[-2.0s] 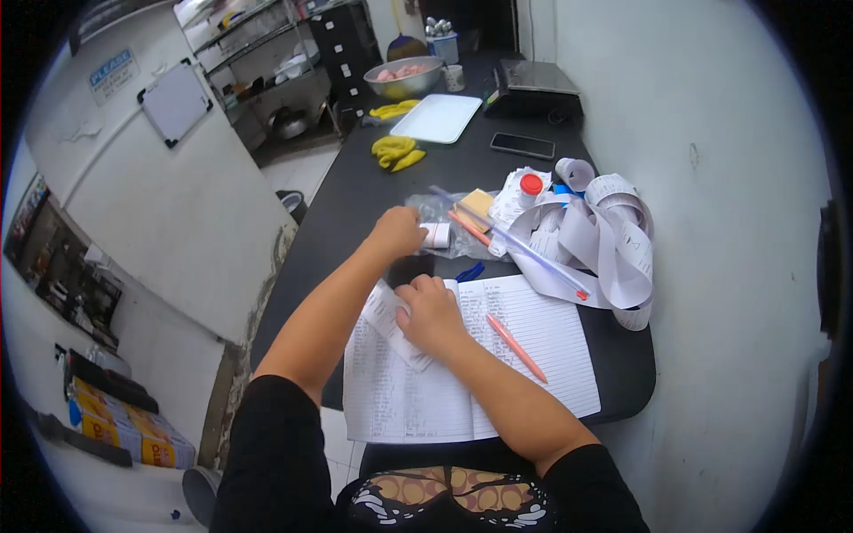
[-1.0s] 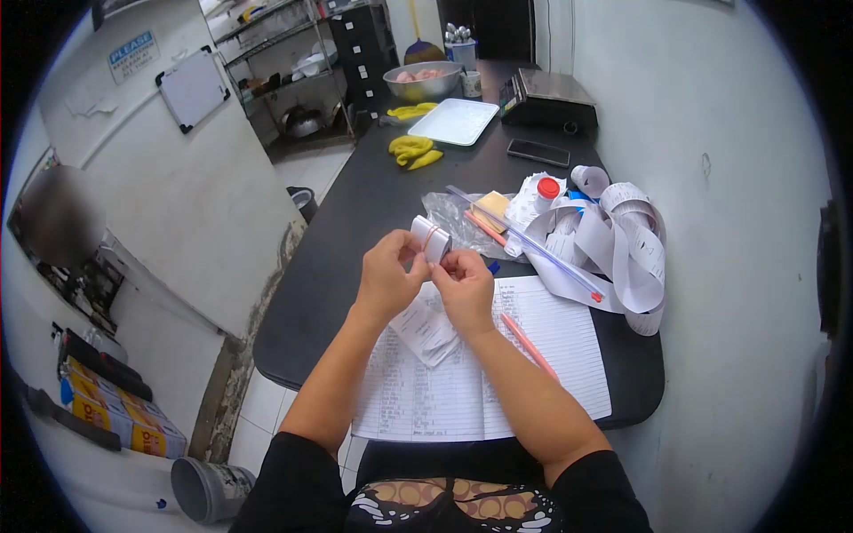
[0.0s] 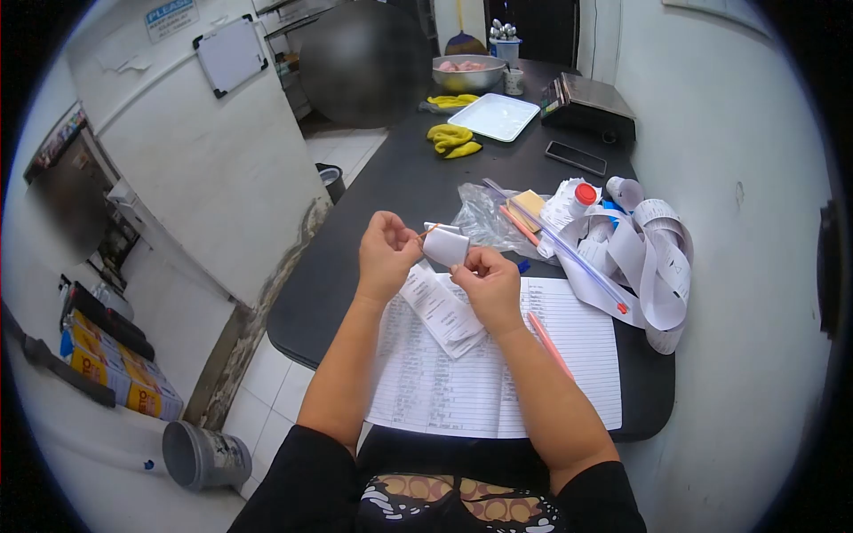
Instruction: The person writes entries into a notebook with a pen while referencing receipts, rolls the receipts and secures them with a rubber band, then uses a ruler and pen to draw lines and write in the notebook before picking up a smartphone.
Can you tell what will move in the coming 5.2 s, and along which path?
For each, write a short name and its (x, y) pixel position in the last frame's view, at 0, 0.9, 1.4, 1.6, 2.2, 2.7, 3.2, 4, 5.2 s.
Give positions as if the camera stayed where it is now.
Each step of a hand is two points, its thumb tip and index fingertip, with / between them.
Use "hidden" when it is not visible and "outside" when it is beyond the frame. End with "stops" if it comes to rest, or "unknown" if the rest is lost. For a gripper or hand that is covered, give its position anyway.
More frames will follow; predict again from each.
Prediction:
rolled bundle of white receipts: (445, 245) (421, 257) (398, 297) (358, 297) (339, 312) (345, 313) (378, 273) (359, 272) (360, 278)
stack of loose printed receipts: (443, 312) (443, 312) (443, 312) (435, 310) (437, 311) (435, 315) (410, 329) (391, 308) (377, 309)
orange rubber band: (429, 229) (350, 277) stops
left hand: (417, 237)/(405, 229) (383, 254)/(413, 260) (395, 276)/(417, 271) (359, 289)/(364, 262) (339, 318)/(335, 274) (345, 319)/(341, 276) (372, 279)/(399, 273) (366, 273)/(381, 261) (372, 277)/(384, 264)
right hand: (456, 269)/(463, 268) (439, 286)/(438, 273) (425, 311)/(422, 298) (448, 283)/(456, 267) (430, 314)/(449, 289) (428, 318)/(439, 300) (401, 323)/(395, 298) (426, 298)/(405, 262) (397, 327)/(386, 312)

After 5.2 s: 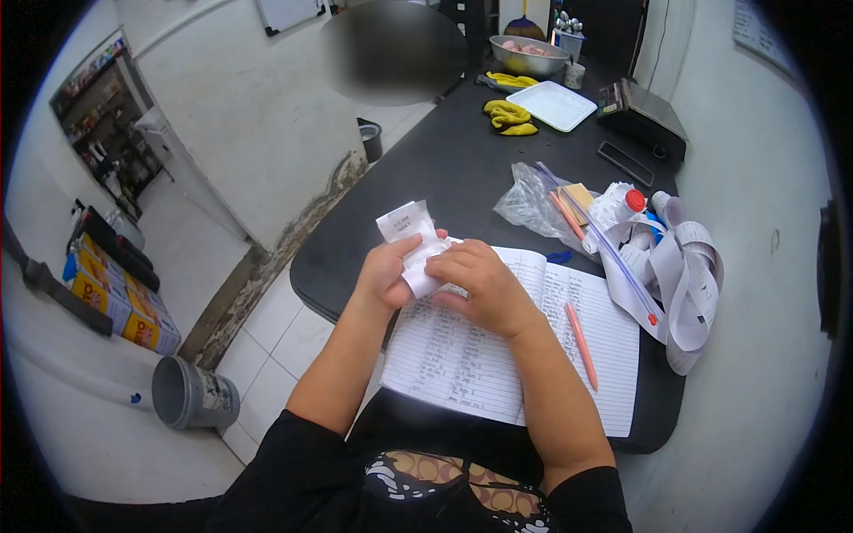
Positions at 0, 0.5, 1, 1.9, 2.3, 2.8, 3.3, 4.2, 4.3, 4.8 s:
rolled bundle of white receipts: (409, 233) (425, 245) (408, 236) (407, 248) (414, 255) (426, 265) (410, 260) (420, 255) (416, 255) (432, 265)
stack of loose printed receipts: (422, 269) (424, 275) (429, 265) (426, 291) (426, 289) (437, 302) (417, 289) (421, 279) (419, 279) hidden
left hand: (420, 235)/(433, 225) (424, 245)/(445, 241) (401, 224)/(420, 218) (400, 229)/(419, 221) (413, 234)/(426, 226) (428, 243)/(437, 226) (412, 233)/(427, 221) (423, 240)/(440, 232) (418, 240)/(437, 233) (424, 248)/(451, 249)
right hand: (442, 291)/(435, 274) (441, 285)/(435, 269) (430, 287)/(439, 224) (443, 259)/(428, 271) (450, 255)/(447, 233) (451, 261)/(447, 226) (445, 298)/(421, 271) (439, 299)/(436, 287) (438, 302)/(432, 290) (439, 289)/(435, 272)

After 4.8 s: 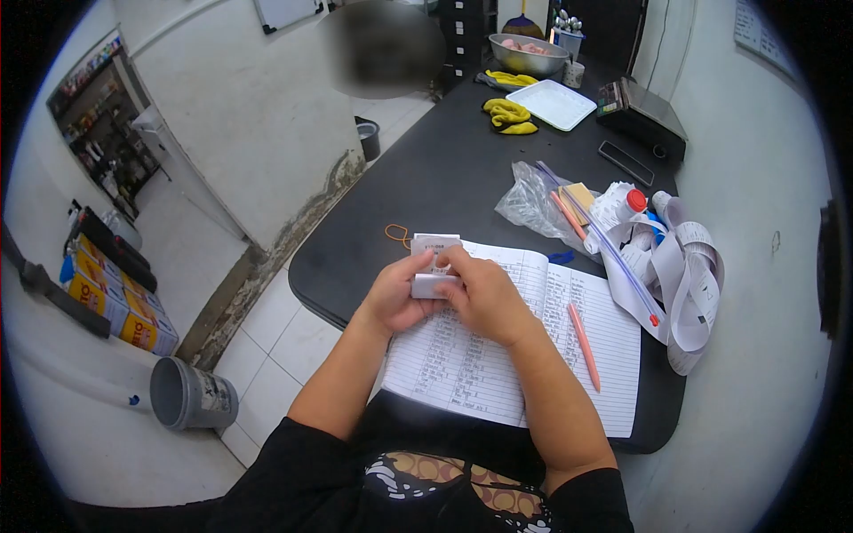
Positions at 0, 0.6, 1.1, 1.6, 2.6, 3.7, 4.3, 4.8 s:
rolled bundle of white receipts: (435, 266) (423, 259) (425, 262) (426, 256) (445, 254) (517, 218) (530, 212) (551, 209)
orange rubber band: (397, 235) (397, 235) (397, 235) (397, 235) hidden (492, 185) (511, 221) (519, 185)
left hand: (427, 249)/(454, 250) (422, 258)/(447, 244) (411, 253)/(454, 255) (446, 257)/(443, 248) (418, 235)/(436, 228) (495, 178)/(478, 128) (497, 229)/(498, 204) (465, 191)/(492, 162)
right hand: (442, 291)/(439, 274) (441, 292)/(442, 274) (446, 280)/(443, 264) (451, 267)/(446, 255) (446, 265)/(443, 256) (515, 223)/(512, 219) (530, 224)/(531, 217) (556, 209)/(542, 207)

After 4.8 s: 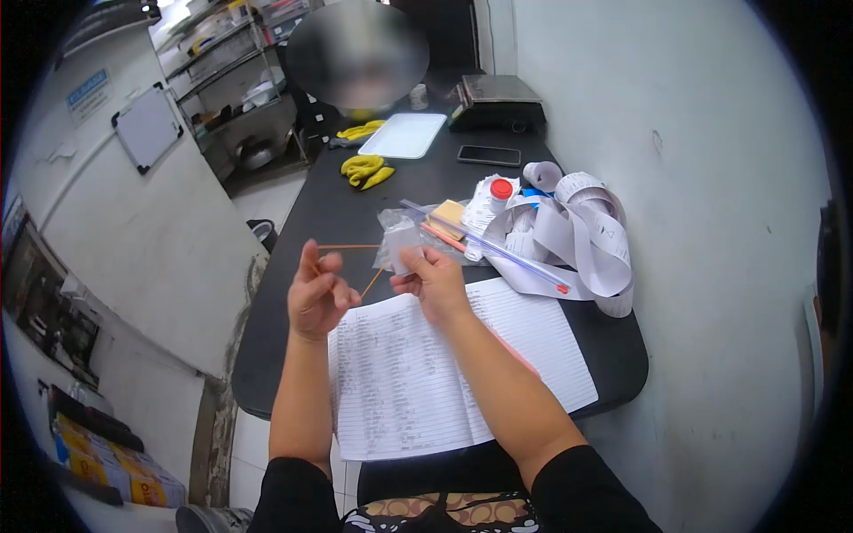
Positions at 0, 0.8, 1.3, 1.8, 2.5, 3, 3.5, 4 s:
rolled bundle of white receipts: (404, 251) (374, 270) (409, 244) (391, 296) (379, 271) (407, 254) (390, 289) (456, 331)
orange rubber band: (357, 249) (372, 271) (381, 263) (380, 279) (381, 271) (401, 252) (386, 287) (452, 330)
salmon pink pen: (514, 352) (514, 352) (514, 352) (514, 352) (514, 352) (514, 352) (514, 352) (514, 323)
left hand: (311, 280)/(319, 246) (342, 245)/(372, 253) (378, 265)/(378, 236) (389, 292)/(401, 275) (358, 264)/(377, 275) (365, 261)/(366, 255) (385, 279)/(388, 266) (449, 330)/(461, 311)
right hand: (407, 249)/(397, 252) (382, 284)/(379, 267) (410, 247)/(405, 248) (387, 307)/(377, 293) (384, 283)/(382, 277) (408, 250)/(402, 252) (401, 262)/(414, 247) (524, 346)/(535, 344)

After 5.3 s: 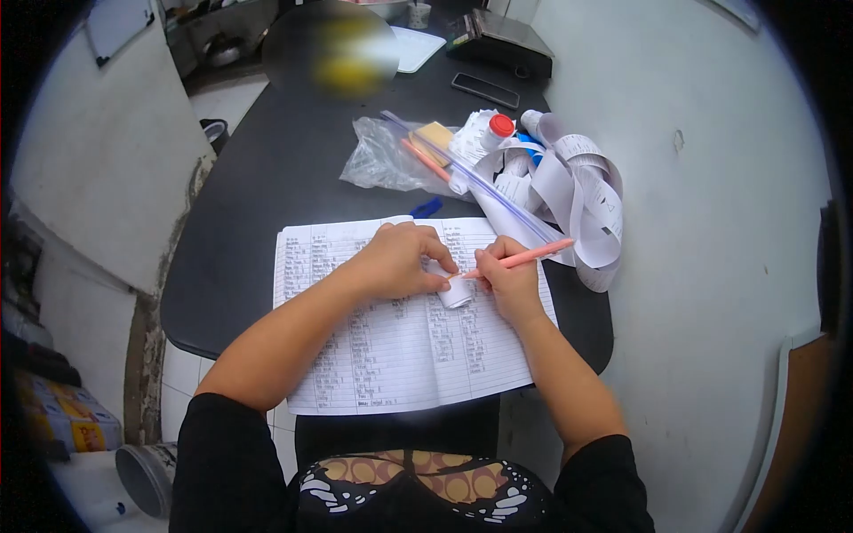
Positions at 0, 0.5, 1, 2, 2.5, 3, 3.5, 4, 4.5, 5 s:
salmon pink pen: (520, 257) (516, 265) (516, 267) (515, 268) (519, 265) (517, 267) (524, 263) (519, 266) (522, 264) (544, 250)
right hand: (474, 254)/(487, 269) (466, 260)/(481, 271) (466, 265)/(478, 279) (465, 266)/(478, 280) (468, 262)/(480, 279) (469, 263)/(479, 278) (476, 260)/(487, 277) (471, 263)/(485, 280) (472, 264)/(487, 279) (497, 243)/(510, 260)

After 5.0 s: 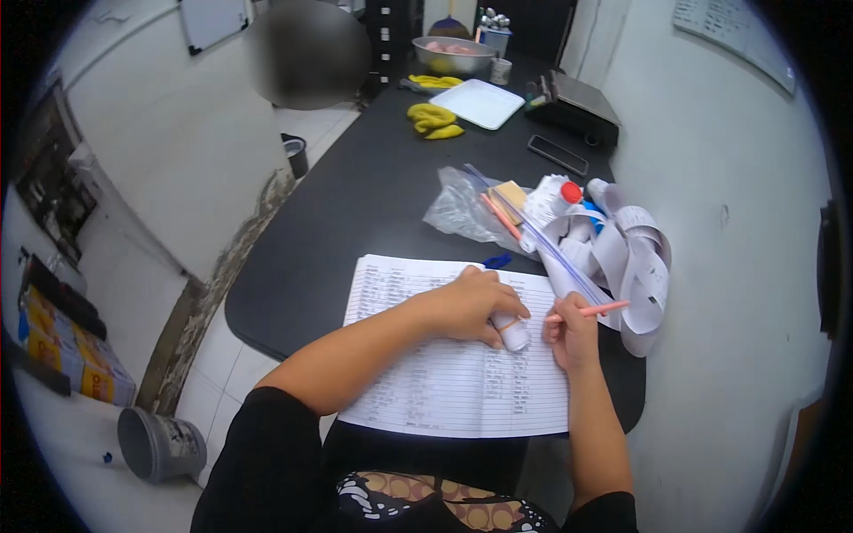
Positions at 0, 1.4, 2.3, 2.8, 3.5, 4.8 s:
rolled bundle of white receipts: (510, 332) (382, 204) stops
orange rubber band: (508, 325) (383, 204) stops
salmon pink pen: (596, 309) (566, 300) (517, 477) (514, 485) (526, 488) (510, 491)
translucent blue ruler: (536, 236) (533, 229) (502, 350) (500, 350) (500, 357) (488, 351)
open lined notebook: (477, 352) (479, 353) (440, 351) stops
left hand: (496, 345)/(523, 320) (497, 383)/(517, 350) (447, 328)/(458, 312) (447, 392)/(461, 375) (447, 310)/(467, 295) (444, 312)/(475, 304)
right hand: (557, 299)/(565, 316) (577, 286)/(582, 276) (521, 443)/(533, 440) (512, 451)/(524, 447) (517, 453)/(530, 452) (500, 456)/(516, 456)

